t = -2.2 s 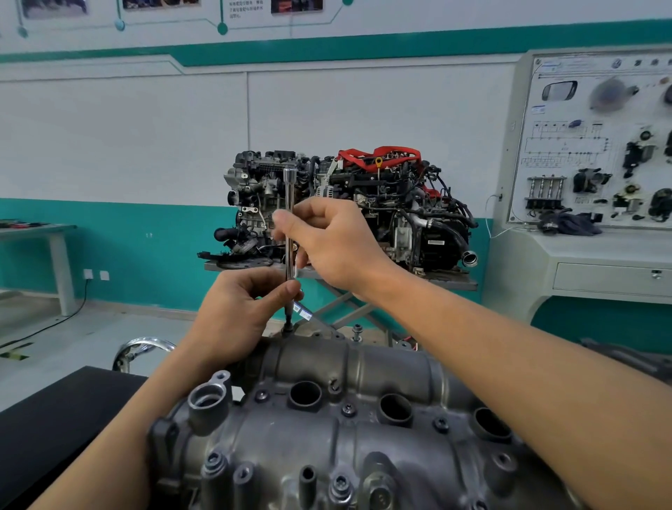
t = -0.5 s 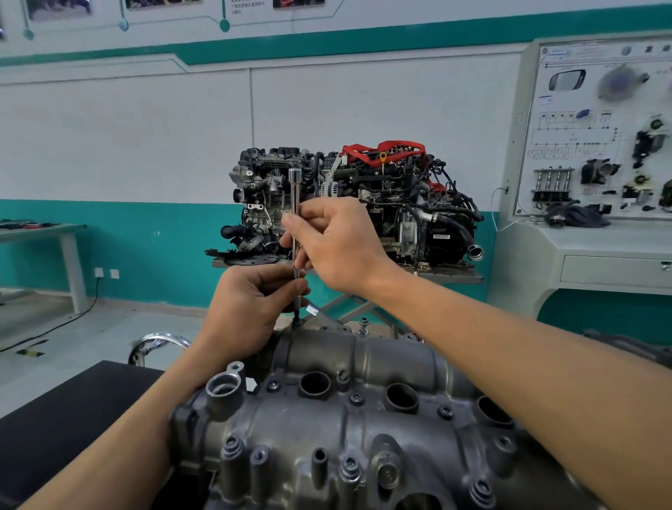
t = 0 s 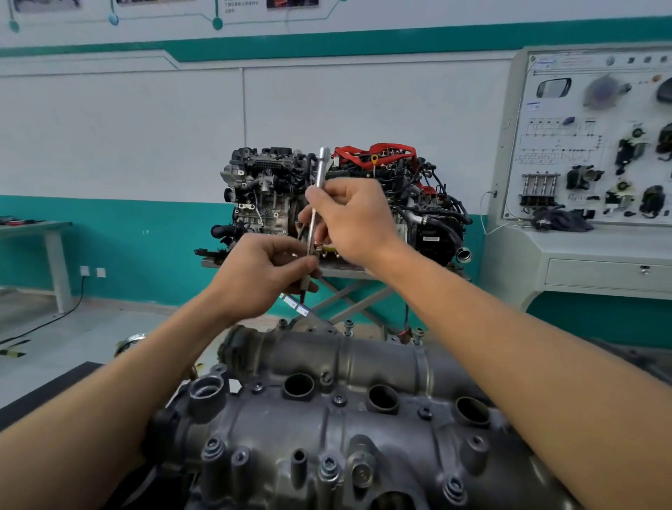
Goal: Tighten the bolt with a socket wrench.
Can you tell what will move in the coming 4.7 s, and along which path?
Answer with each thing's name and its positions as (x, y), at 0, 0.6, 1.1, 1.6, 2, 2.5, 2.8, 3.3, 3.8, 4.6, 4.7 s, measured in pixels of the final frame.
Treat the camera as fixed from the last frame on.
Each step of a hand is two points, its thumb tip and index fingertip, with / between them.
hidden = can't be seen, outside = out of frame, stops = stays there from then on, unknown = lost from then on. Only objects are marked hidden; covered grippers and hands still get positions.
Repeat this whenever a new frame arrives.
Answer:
chrome socket extension bar with bit: (313, 225) (354, 245) (354, 249) (358, 249) stops
left hand: (315, 260)/(317, 262) (359, 276)/(356, 280) (371, 277)/(359, 280) (365, 263)/(371, 275) (365, 259)/(372, 267) (373, 263)/(361, 269) (356, 258)/(368, 273) (360, 268)/(370, 269) (364, 271)/(371, 278) (360, 272)/(367, 281) (372, 275)/(362, 282)
right hand: (314, 192)/(308, 216) (349, 206)/(344, 235) (345, 218)/(344, 238) (363, 210)/(350, 221) (358, 205)/(354, 219) (355, 213)/(364, 217) (364, 200)/(346, 213) (363, 202)/(350, 212) (356, 207)/(353, 217) (360, 208)/(351, 217) (355, 212)/(362, 218)

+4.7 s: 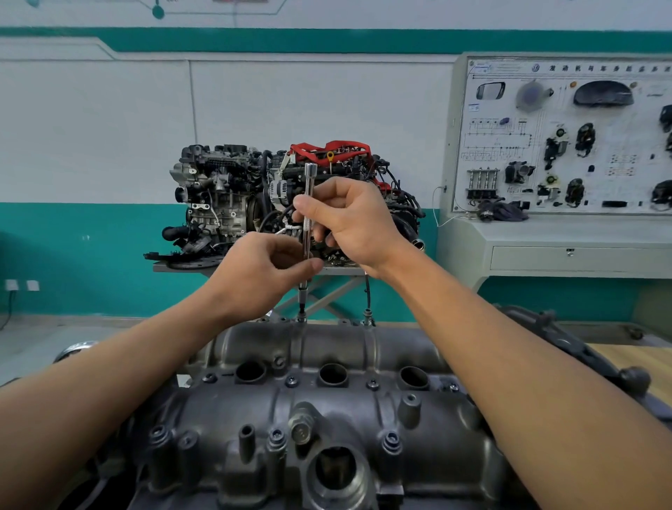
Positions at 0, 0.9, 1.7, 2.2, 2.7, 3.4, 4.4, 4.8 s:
chrome socket extension bar with bit: (307, 241) (307, 242) (306, 242) (302, 241) (304, 242) (301, 242) (376, 209) (376, 228)
left hand: (319, 261)/(311, 269) (307, 264)/(313, 270) (321, 270)/(312, 279) (308, 270)/(319, 273) (306, 260)/(312, 270) (307, 261)/(312, 267) (387, 255)/(375, 259) (380, 266)/(385, 264)
right hand: (299, 201)/(306, 207) (309, 197)/(296, 204) (295, 211)/(296, 223) (299, 210)/(294, 219) (302, 208)/(296, 221) (291, 213)/(298, 241) (366, 172)/(371, 200) (369, 193)/(369, 216)

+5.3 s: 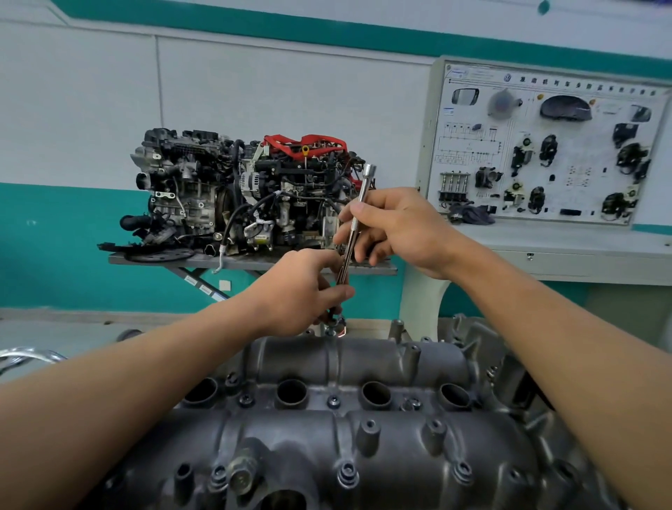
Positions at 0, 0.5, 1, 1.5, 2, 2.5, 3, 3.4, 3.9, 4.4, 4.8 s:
chrome socket extension bar with bit: (351, 243) (348, 246) (347, 246) (339, 249) (339, 250) (344, 251) stops
left hand: (354, 286)/(346, 283) (356, 292)/(348, 296) (344, 276)/(349, 280) (358, 268)/(344, 267) (358, 263)/(342, 272) (363, 265)/(346, 265) (354, 263)/(350, 276) (360, 245)/(351, 256) (362, 251)/(348, 262) (362, 258)/(354, 269) (349, 255)/(351, 276)
right hand: (352, 205)/(344, 225) (342, 217)/(337, 231) (343, 220)/(336, 218) (317, 223)/(344, 224) (324, 223)/(341, 222) (332, 214)/(348, 215) (353, 207)/(344, 211) (337, 206)/(356, 211) (343, 218)/(348, 218) (338, 221)/(349, 228) (341, 224)/(335, 227)

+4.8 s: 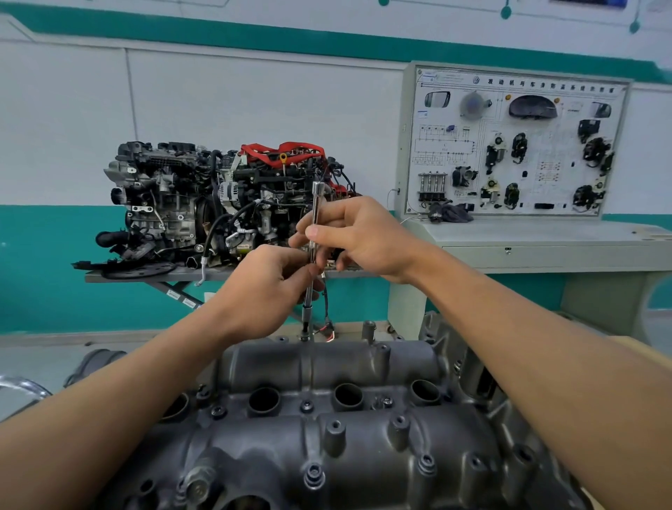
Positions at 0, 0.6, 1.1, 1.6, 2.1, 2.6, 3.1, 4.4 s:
chrome socket extension bar with bit: (312, 260) (313, 262) (311, 262) (313, 264) (308, 264) (307, 240) (383, 244) (380, 254)
left hand: (317, 261)/(321, 281) (327, 274)/(318, 286) (323, 281)/(319, 289) (323, 288)/(317, 300) (319, 283)/(315, 297) (321, 271)/(313, 286) (395, 270)/(386, 279) (386, 292)/(378, 307)
right hand: (307, 231)/(301, 234) (299, 232)/(310, 243) (298, 239)/(313, 242) (294, 241)/(316, 246) (301, 242)/(298, 255) (295, 222)/(298, 241) (377, 213)/(379, 243) (376, 226)/(370, 243)

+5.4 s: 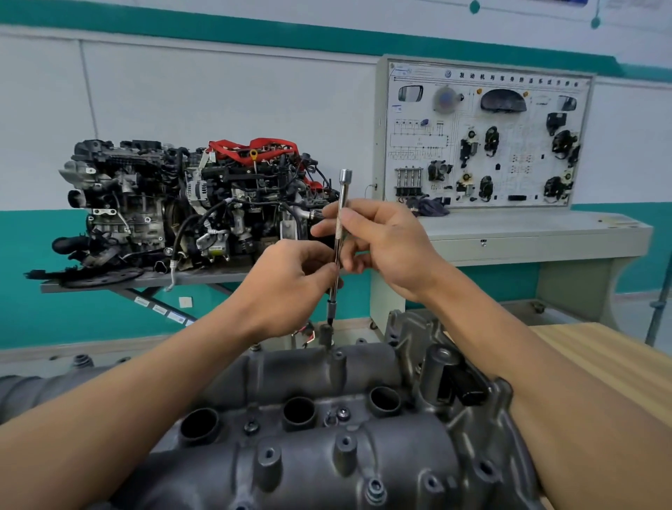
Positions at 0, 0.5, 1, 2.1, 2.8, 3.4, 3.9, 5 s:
left hand: (338, 263)/(345, 273) (346, 271)/(349, 279) (348, 271)/(345, 283) (345, 279)/(330, 285) (335, 280)/(345, 288) (350, 286)/(341, 292) (348, 281)/(339, 288) (340, 283)/(333, 296)
right hand: (340, 211)/(324, 219) (338, 217)/(326, 228) (332, 221)/(328, 228) (327, 228)/(334, 231) (333, 226)/(321, 229) (326, 231)/(331, 236) stops

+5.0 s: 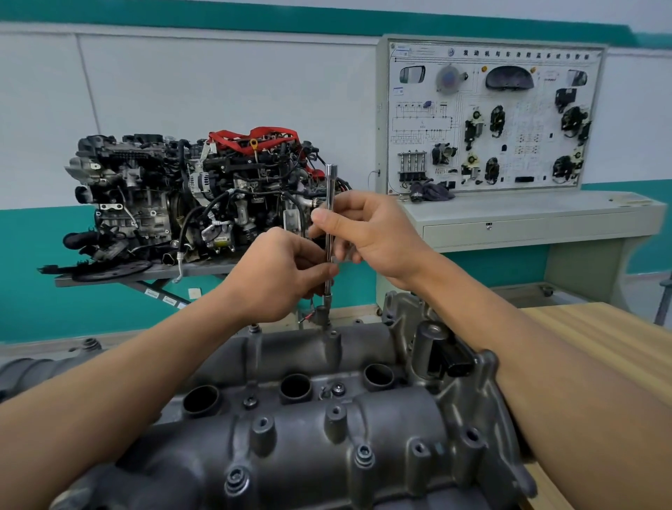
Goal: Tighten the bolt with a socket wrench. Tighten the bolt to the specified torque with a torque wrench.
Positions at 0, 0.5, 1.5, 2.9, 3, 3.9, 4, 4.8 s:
chrome socket extension bar with bit: (330, 241) (323, 243) (326, 242) (416, 217) (603, 235) outside outside (289, 259)
red-handled ratchet wrench: hidden hidden hidden hidden hidden outside outside (518, 87)
left hand: (334, 266)/(328, 278) (336, 269)/(325, 282) (338, 277)/(314, 289) (397, 259)/(429, 248) (549, 292)/(591, 302) outside outside (344, 186)/(405, 223)
right hand: (316, 215)/(322, 220) (309, 221)/(315, 228) (322, 229)/(316, 241) (428, 183)/(449, 199) (602, 207)/(643, 251) outside outside (458, 154)/(395, 99)

